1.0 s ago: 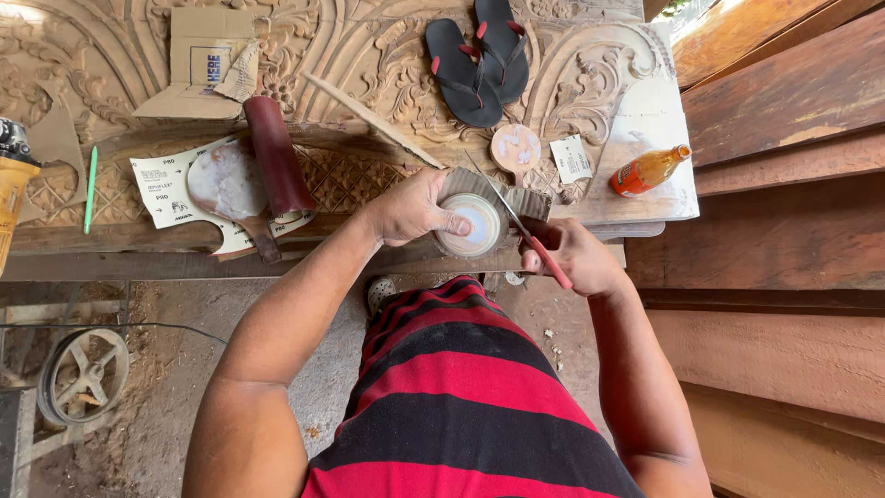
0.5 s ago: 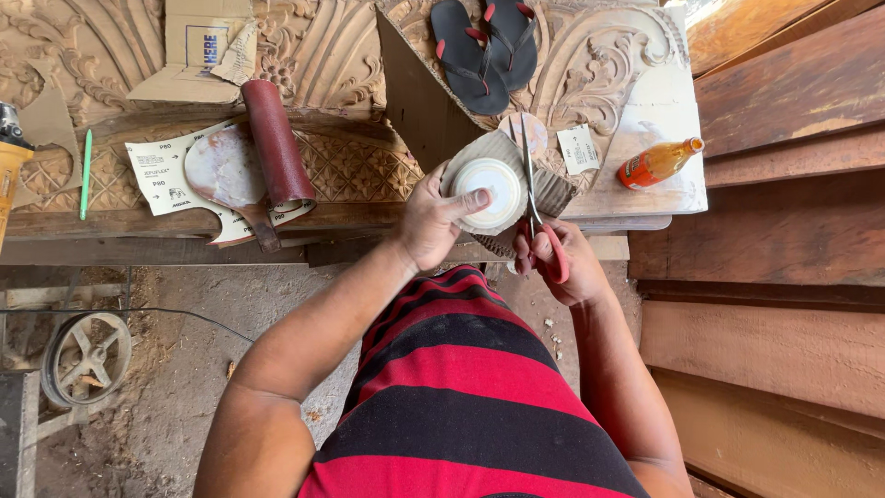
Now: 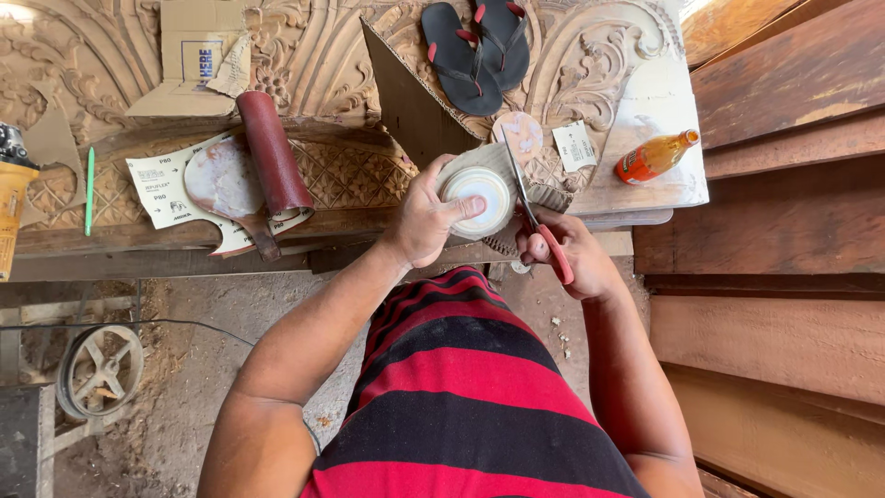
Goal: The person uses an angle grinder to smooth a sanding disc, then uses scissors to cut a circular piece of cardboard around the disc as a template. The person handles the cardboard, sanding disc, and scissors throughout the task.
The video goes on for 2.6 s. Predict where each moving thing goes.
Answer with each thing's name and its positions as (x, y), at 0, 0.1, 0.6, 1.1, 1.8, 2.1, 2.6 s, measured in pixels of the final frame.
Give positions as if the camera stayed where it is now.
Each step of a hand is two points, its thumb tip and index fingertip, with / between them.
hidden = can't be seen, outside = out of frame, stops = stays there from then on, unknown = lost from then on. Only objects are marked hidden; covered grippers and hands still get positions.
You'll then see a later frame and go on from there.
red-handled scissors: (532, 220) (532, 222) (531, 221) (538, 218) (549, 210) (551, 218) (549, 220)
brown corrugated cardboard sheet: (437, 137) (436, 136) (428, 152) (427, 145) (428, 145) (436, 127) (438, 126)
left hand: (483, 202)/(479, 165) (478, 201)/(475, 162) (467, 207)/(470, 162) (474, 209)/(488, 161) (489, 220)/(521, 182) (488, 229)/(524, 198) (479, 228)/(516, 205)
right hand: (529, 242)/(514, 228) (524, 244)/(514, 234) (517, 255)/(525, 239) (531, 255)/(524, 224) (542, 255)/(540, 224) (537, 266)/(546, 237) (533, 268)/(539, 208)

